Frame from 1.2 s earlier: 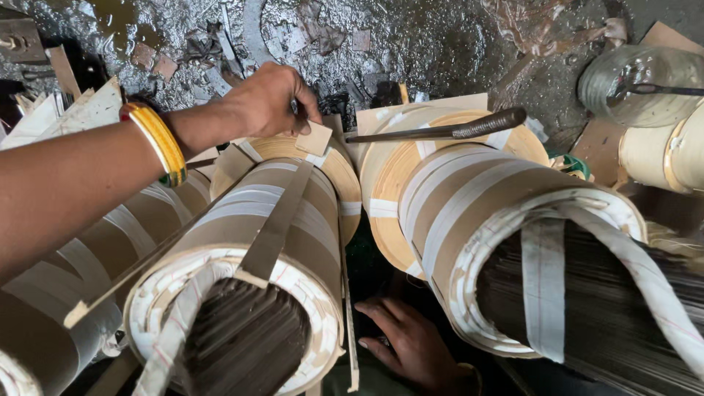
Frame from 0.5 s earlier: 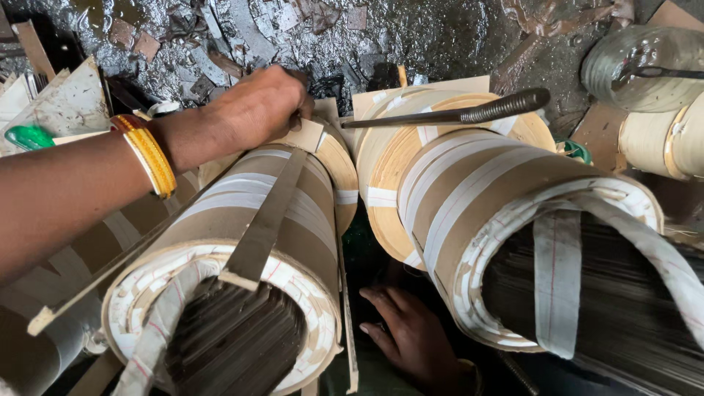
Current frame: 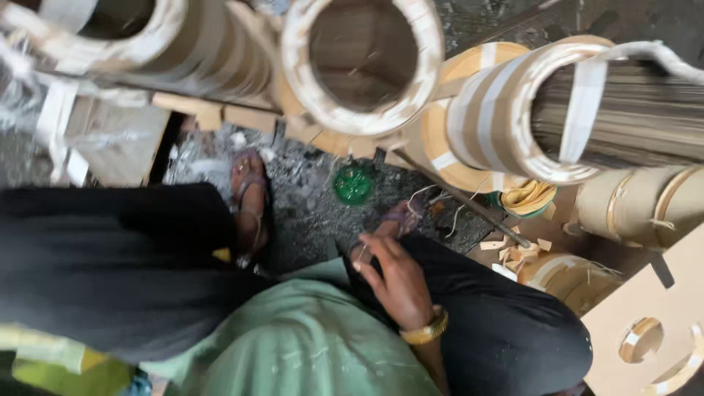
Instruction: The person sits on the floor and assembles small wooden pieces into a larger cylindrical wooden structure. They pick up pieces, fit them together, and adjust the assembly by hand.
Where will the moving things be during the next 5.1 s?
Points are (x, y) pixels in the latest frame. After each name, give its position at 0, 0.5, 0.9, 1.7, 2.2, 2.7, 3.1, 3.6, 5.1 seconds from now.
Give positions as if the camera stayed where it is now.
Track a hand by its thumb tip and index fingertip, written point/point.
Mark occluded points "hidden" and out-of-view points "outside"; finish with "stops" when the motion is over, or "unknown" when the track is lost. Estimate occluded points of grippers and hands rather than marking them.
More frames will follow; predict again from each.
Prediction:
bunch of small tan pressboard pieces: hidden hidden hidden (204, 225) (305, 242) (314, 242) (309, 246) (308, 256) (323, 190)
right hand: (362, 264)/(365, 236) (364, 244)/(362, 220) (355, 261)/(352, 234) (203, 275)/(201, 255) (308, 264)/(316, 253) (316, 261)/(322, 249) (316, 260)/(325, 245) (323, 273)/(330, 257) (407, 123)/(405, 120)

